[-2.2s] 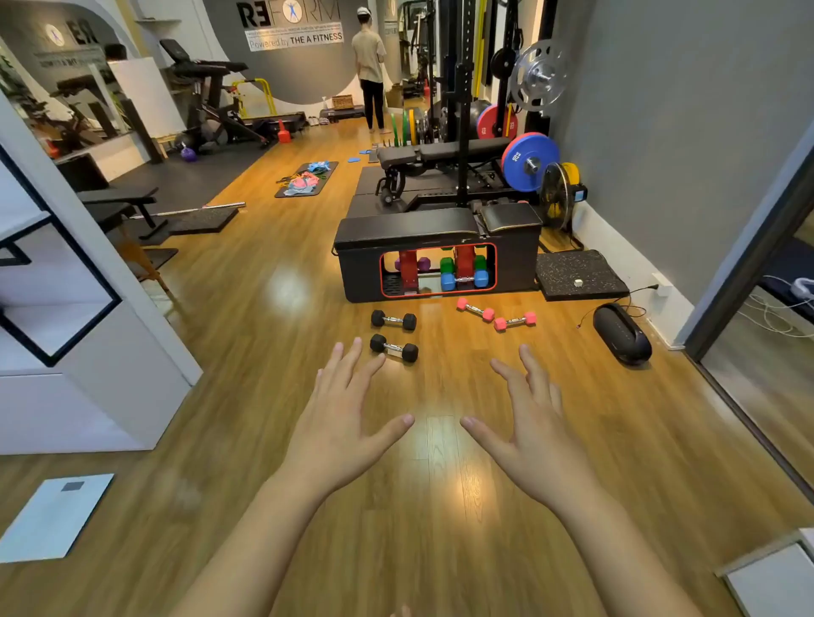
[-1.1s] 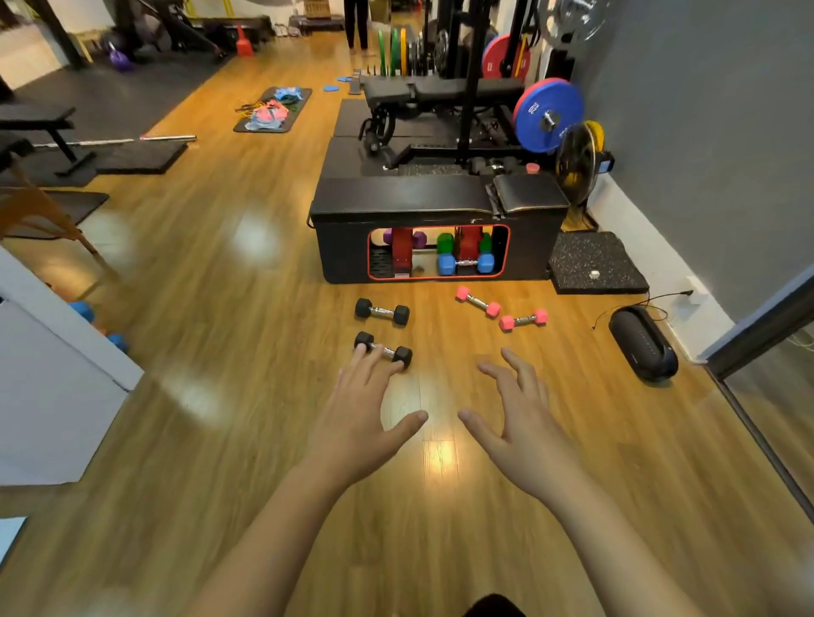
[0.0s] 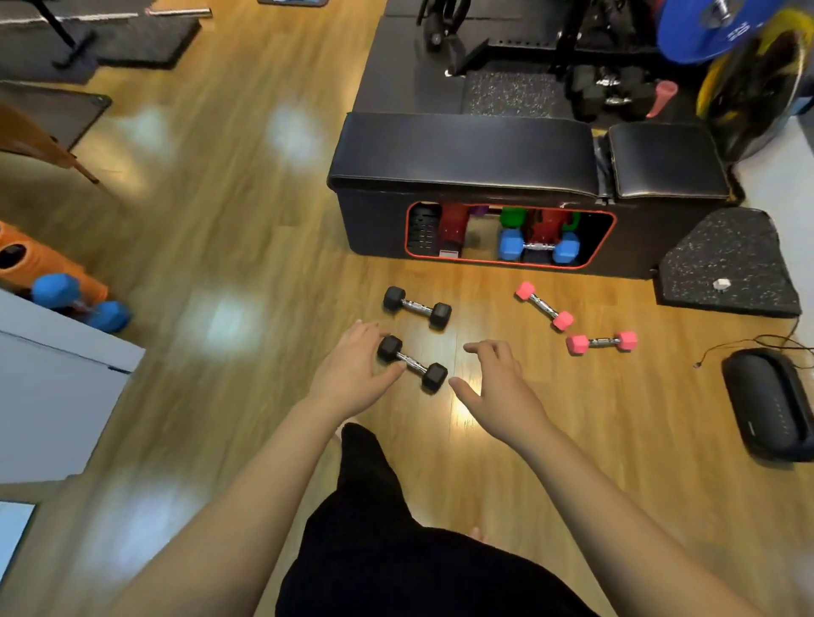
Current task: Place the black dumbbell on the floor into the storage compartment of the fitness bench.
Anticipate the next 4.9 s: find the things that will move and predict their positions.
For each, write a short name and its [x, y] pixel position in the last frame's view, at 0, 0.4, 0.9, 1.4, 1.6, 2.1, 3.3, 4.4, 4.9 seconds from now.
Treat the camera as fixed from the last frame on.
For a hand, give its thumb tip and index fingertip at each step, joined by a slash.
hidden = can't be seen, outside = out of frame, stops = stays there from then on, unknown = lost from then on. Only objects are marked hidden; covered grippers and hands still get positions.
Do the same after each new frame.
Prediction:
black hex dumbbell: [412, 364] [412, 364] [412, 364] [412, 364] [414, 363] [411, 368] [451, 261] [454, 238] [453, 238]
left hand: [404, 359]/[390, 326] [382, 269]/[386, 250] [412, 282]/[417, 269] [411, 334]/[414, 324] [407, 347]/[409, 336] [398, 356]/[398, 341] [435, 256]/[424, 239] [442, 244]/[432, 221] [441, 245]/[428, 223]
right hand: [454, 376]/[467, 344] [427, 299]/[446, 288] [433, 301]/[448, 296] [436, 349]/[450, 346] [428, 362]/[443, 360] [424, 369]/[444, 367] [465, 260]/[477, 256] [458, 242]/[487, 229] [460, 244]/[484, 229]

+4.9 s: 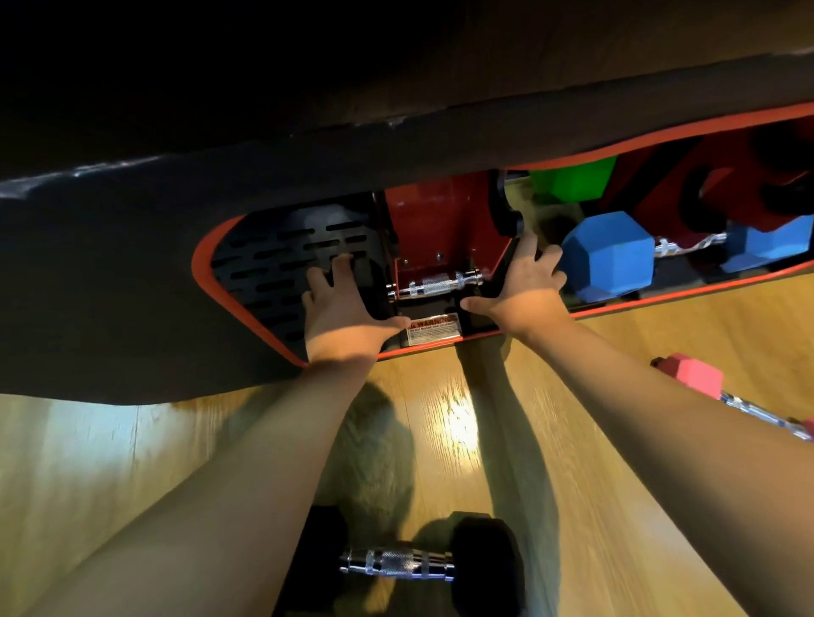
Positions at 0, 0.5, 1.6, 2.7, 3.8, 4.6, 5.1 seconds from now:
black hex dumbbell: [398, 562] [398, 562] [398, 562] [400, 550] [461, 386] stops
left hand: [406, 320]/[346, 258] [405, 320]/[349, 257] [390, 342]/[339, 263] [350, 587]/[353, 542] [425, 410]/[383, 361] [426, 412]/[367, 360] [426, 411]/[372, 363]
right hand: [465, 299]/[525, 233] [467, 301]/[526, 235] [467, 332]/[525, 242] [460, 601]/[458, 549] [502, 393]/[527, 347] [504, 392]/[550, 341] [507, 392]/[548, 340]

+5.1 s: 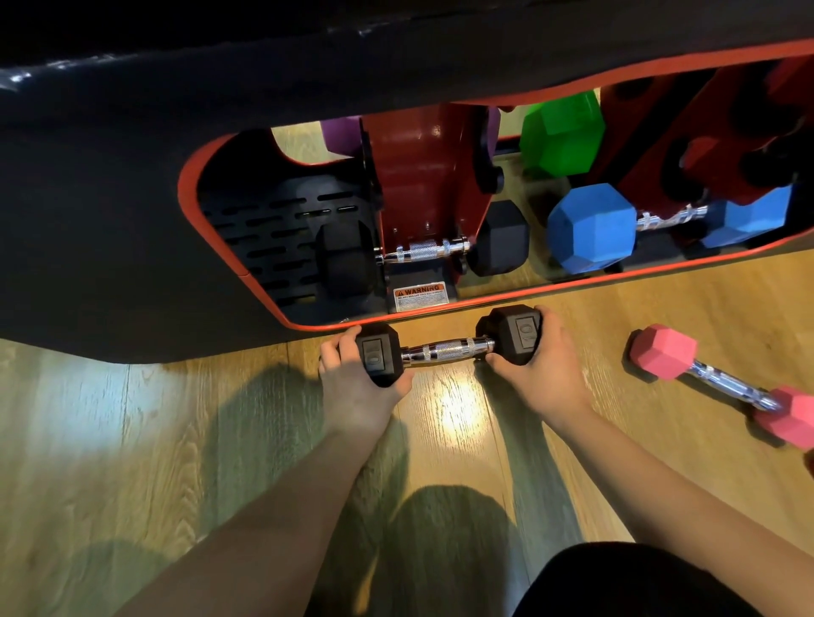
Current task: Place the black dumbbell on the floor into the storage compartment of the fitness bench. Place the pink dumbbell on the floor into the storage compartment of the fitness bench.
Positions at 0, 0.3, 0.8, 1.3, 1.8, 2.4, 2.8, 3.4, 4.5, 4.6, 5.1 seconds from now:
black hex dumbbell: [448, 350] [448, 351] [447, 350] [448, 355] [474, 256] [447, 161] [434, 155] [434, 158] [445, 156] stops
left hand: [411, 372]/[359, 326] [413, 373]/[357, 325] [411, 373]/[358, 326] [411, 376]/[360, 331] [406, 284]/[317, 210] [378, 171]/[290, 130] [421, 219]/[335, 212] [393, 174]/[276, 166] [737, 276]/[720, 267] [737, 329]/[723, 302] [684, 379]/[700, 340]
right hand: [489, 356]/[531, 307] [490, 356]/[532, 307] [490, 355]/[531, 307] [490, 362]/[528, 313] [543, 273]/[642, 189] [514, 156]/[616, 94] [468, 173]/[579, 125] [479, 178]/[609, 96] outside outside [771, 413]/outside

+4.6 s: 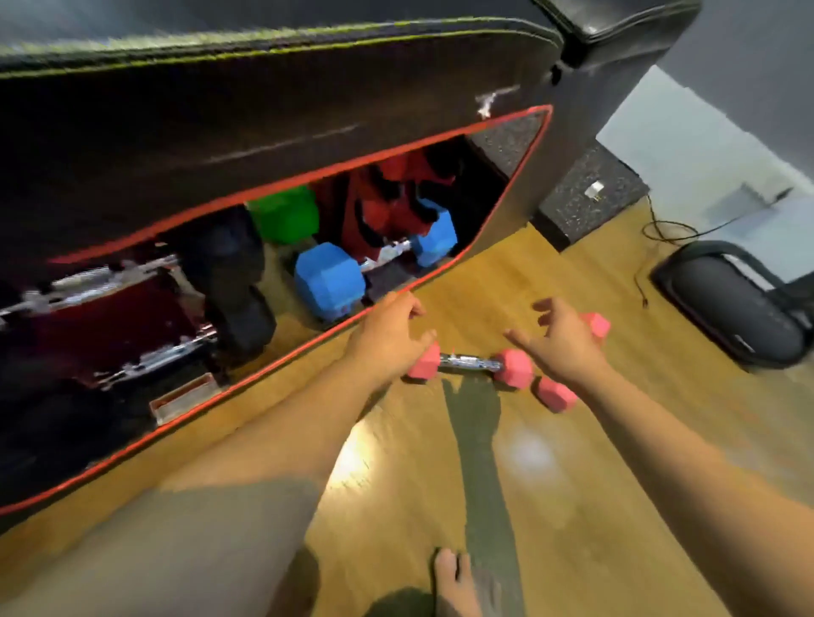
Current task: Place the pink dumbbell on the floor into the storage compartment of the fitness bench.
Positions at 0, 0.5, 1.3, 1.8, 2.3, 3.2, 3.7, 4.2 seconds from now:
pink hex dumbbell: [468, 364] [471, 363] [403, 364] [404, 364] [405, 364] [428, 225] [404, 210] [404, 210]
left hand: [434, 334]/[422, 317] [434, 376]/[436, 341] [382, 390]/[358, 352] [378, 399]/[354, 354] [371, 400]/[362, 355] [392, 273]/[372, 224] [401, 238]/[350, 226] [387, 241]/[354, 198]
right hand: [505, 334]/[536, 313] [499, 372]/[525, 354] [433, 352]/[452, 327] [433, 352]/[453, 323] [434, 354]/[453, 325] [459, 207]/[485, 185] [420, 216]/[454, 166] [423, 215]/[457, 165]

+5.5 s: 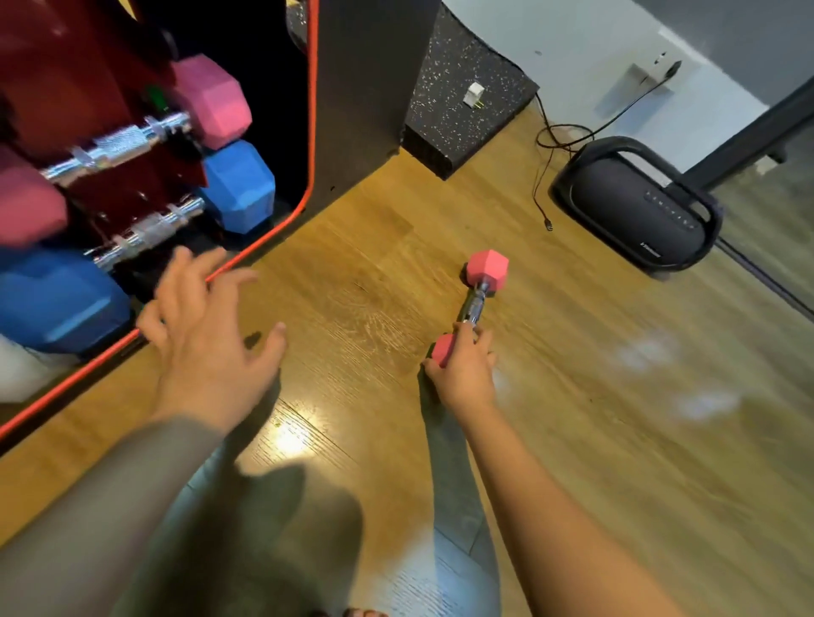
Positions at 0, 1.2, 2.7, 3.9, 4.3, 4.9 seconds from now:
pink hex dumbbell: [473, 309] [303, 380] [112, 86] [53, 18] [68, 24] [69, 24]
left hand: [278, 327]/[254, 277] [259, 376]/[250, 328] [36, 151]/outside [14, 58]/outside [20, 66]/outside [26, 68]/outside
right hand: [427, 360]/[455, 330] [339, 401]/[384, 367] [246, 114]/[314, 80] [111, 37]/[232, 1] [142, 48]/[240, 10] [156, 52]/[249, 16]

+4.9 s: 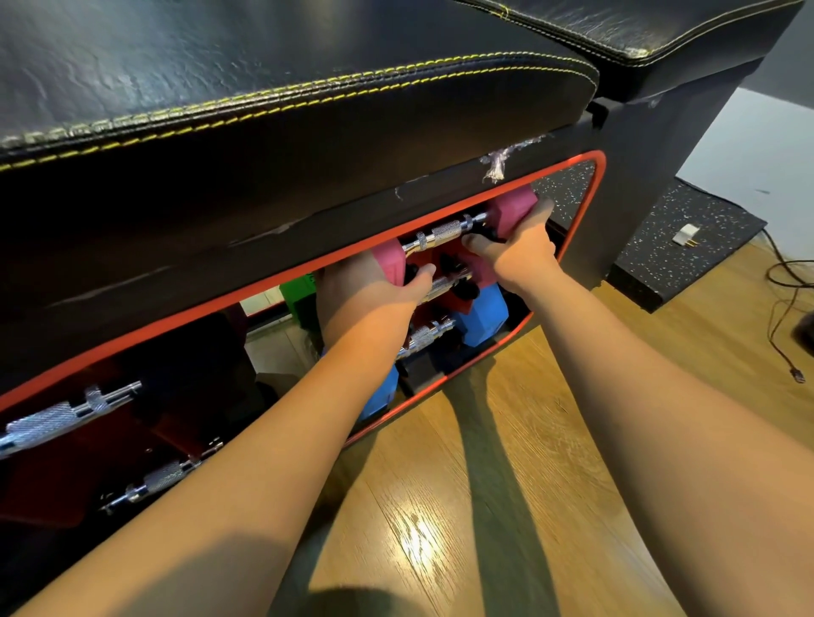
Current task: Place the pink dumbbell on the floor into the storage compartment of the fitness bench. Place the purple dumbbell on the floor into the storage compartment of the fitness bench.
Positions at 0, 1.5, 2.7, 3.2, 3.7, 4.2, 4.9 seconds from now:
pink hex dumbbell: [445, 233] [438, 289] [438, 289] hidden hidden hidden hidden

